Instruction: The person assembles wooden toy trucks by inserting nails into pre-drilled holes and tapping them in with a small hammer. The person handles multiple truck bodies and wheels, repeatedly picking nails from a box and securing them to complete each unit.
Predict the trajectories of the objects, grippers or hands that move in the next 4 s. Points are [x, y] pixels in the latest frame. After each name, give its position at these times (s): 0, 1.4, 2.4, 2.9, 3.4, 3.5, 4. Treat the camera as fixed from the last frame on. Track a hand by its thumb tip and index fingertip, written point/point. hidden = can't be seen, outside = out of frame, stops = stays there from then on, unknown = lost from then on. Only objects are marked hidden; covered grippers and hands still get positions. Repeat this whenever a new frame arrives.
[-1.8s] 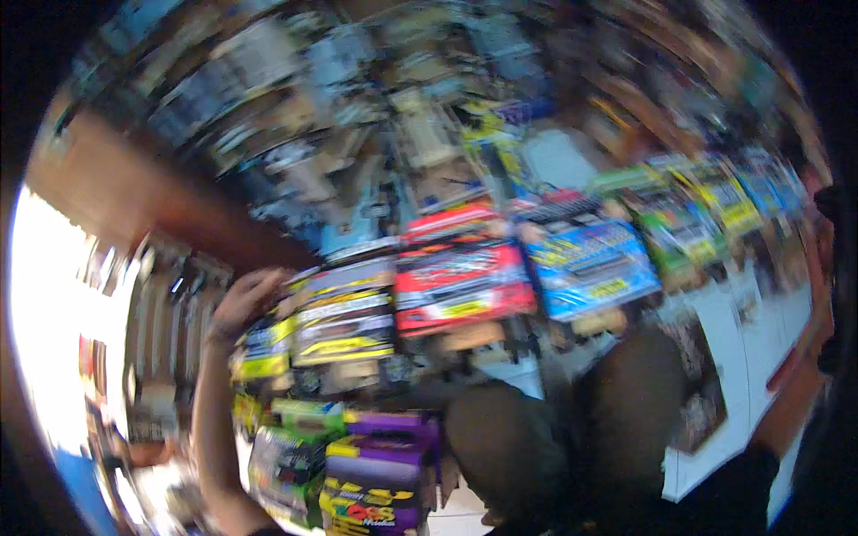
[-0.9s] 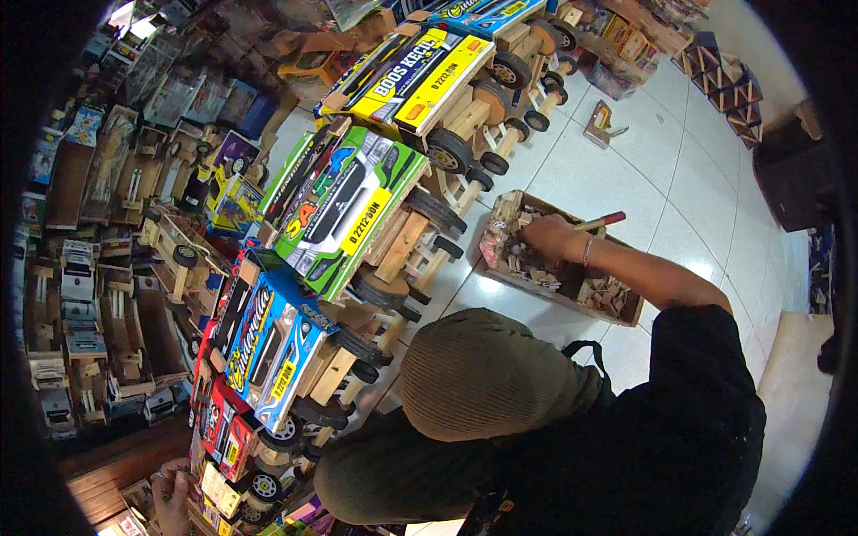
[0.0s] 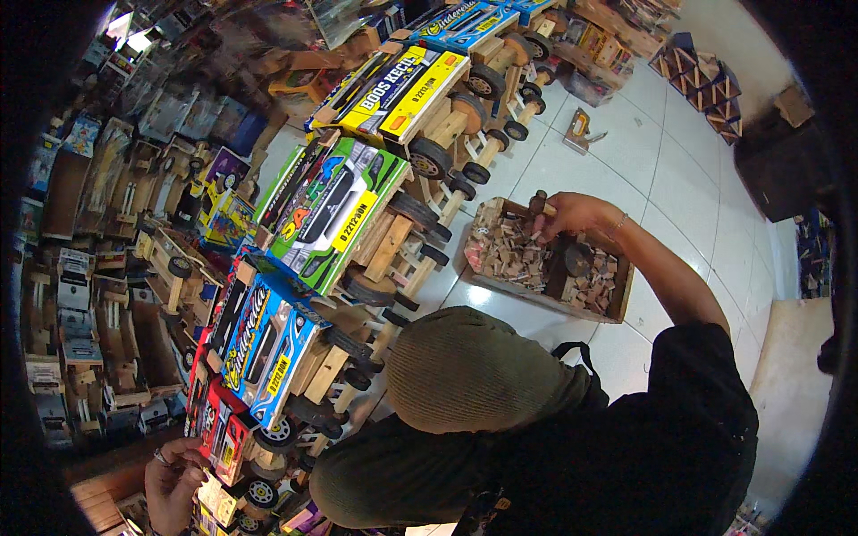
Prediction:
small wooden-handled hammer: [539, 217] [338, 492] [417, 408] [187, 369] [194, 411] [198, 413] [186, 391]
small wooden block: [540, 239] [172, 436] [205, 422] [206, 417] stops
left hand: [195, 467]/[194, 443] [173, 454]/[176, 434] [199, 424]/[205, 414] stops
right hand: [543, 243]/[540, 233] [325, 530]/[324, 422] [442, 460]/[419, 437] [236, 384]/[192, 361] [235, 408]/[193, 401] [237, 407]/[195, 401] [245, 397]/[199, 395]

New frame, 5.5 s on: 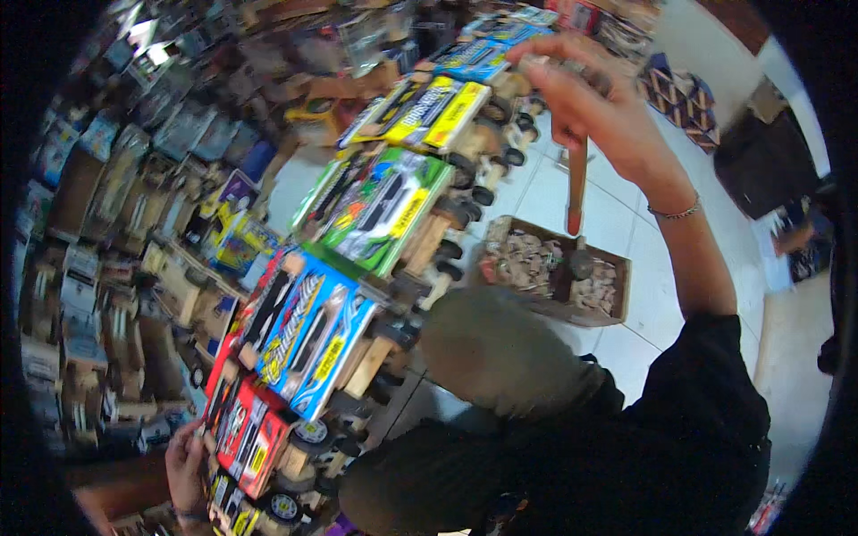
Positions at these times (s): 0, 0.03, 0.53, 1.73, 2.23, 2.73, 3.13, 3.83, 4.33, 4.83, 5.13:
small wooden-handled hammer: [578, 158] [592, 162] [579, 238] [602, 235] [570, 252] [594, 243] [574, 229] [499, 351] [490, 315] [388, 429] [176, 512]
small wooden block: hidden hidden hidden hidden hidden hidden [541, 244] [257, 467] [194, 531] [201, 525] [202, 521]
left hand: [198, 436]/[200, 420] [196, 436]/[199, 420] [191, 435]/[197, 422] [402, 500]/[408, 467] [400, 492]/[406, 453] [398, 484]/[403, 446] [406, 472]/[410, 433] [225, 473]/[223, 434] [187, 533]/[194, 529] [191, 520]/[203, 521] [194, 517]/[204, 518]
right hand: [544, 82]/[515, 74] [549, 100]/[529, 94] [536, 255]/[532, 248] [537, 261]/[542, 246] [524, 252]/[529, 244] [538, 255]/[531, 240] [551, 256]/[542, 240] [462, 306]/[359, 258] [457, 327]/[439, 318] [436, 467]/[377, 423] [204, 507]/[168, 492]

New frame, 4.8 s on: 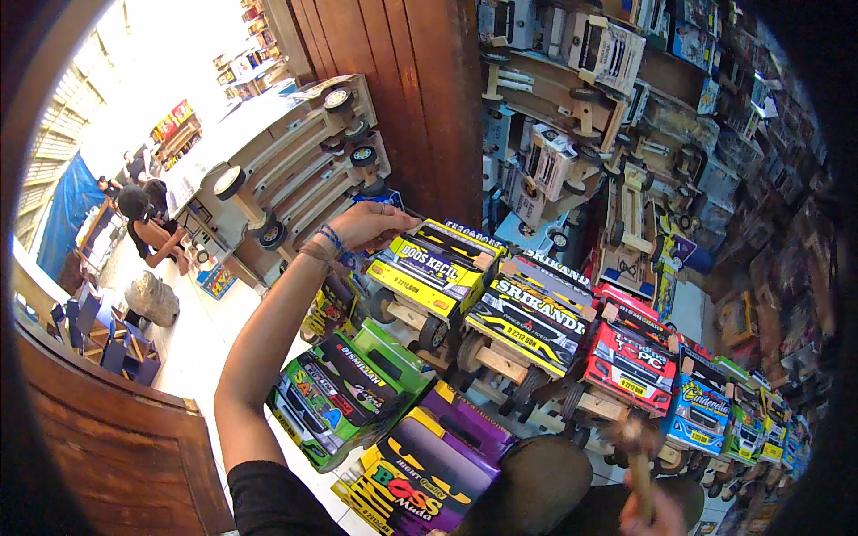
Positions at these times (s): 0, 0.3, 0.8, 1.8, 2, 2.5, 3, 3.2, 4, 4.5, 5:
small wooden-handled hammer: [641, 480] [548, 259] [467, 253] [459, 240] [464, 234] [462, 225] [460, 239] [473, 209] [782, 448] outside outside
left hand: [418, 218]/[414, 231] [419, 220]/[413, 231] [417, 222]/[411, 229] [415, 222]/[411, 229] [413, 221]/[411, 227] [412, 219]/[413, 227] [416, 221]/[413, 228] [420, 224]/[419, 231] [363, 202]/[369, 201] [467, 288]/[465, 243] outside
right hand: [612, 520]/[634, 468] [593, 323]/[585, 262] [495, 283]/[479, 243] [496, 274]/[478, 233] [500, 272]/[480, 232] [494, 274]/[476, 236] [494, 278]/[476, 234] [520, 258]/[500, 211] unknown

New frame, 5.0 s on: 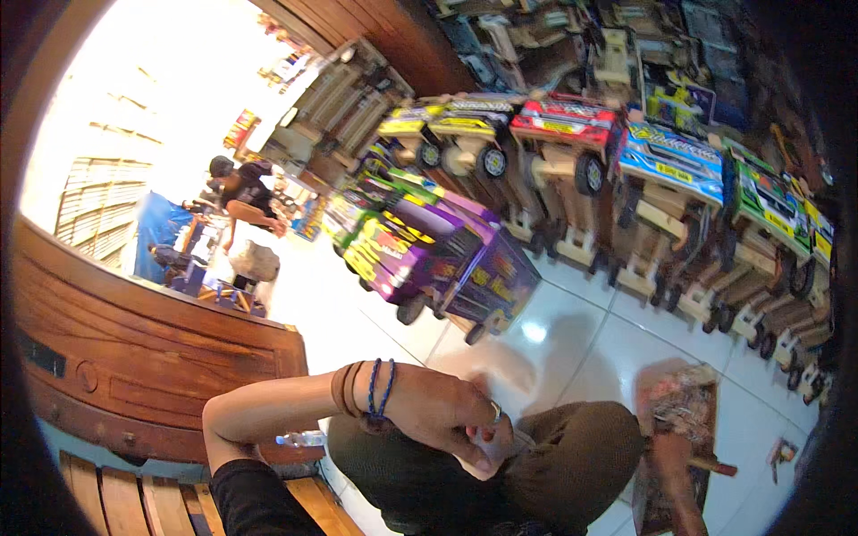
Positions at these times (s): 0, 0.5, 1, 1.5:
small wooden-handled hammer: [692, 460] [647, 400] [664, 401] [624, 369]
cardboard box of small wooden pieces: [674, 442] [632, 394] [615, 390] [615, 390]
left hand: [482, 465]/[484, 443] [446, 324]/[463, 300] [335, 230]/[339, 222] [342, 220]/[349, 210]
right hand: [653, 449]/[658, 449] [584, 422]/[587, 421] [613, 380]/[623, 370] [598, 352]/[619, 379]

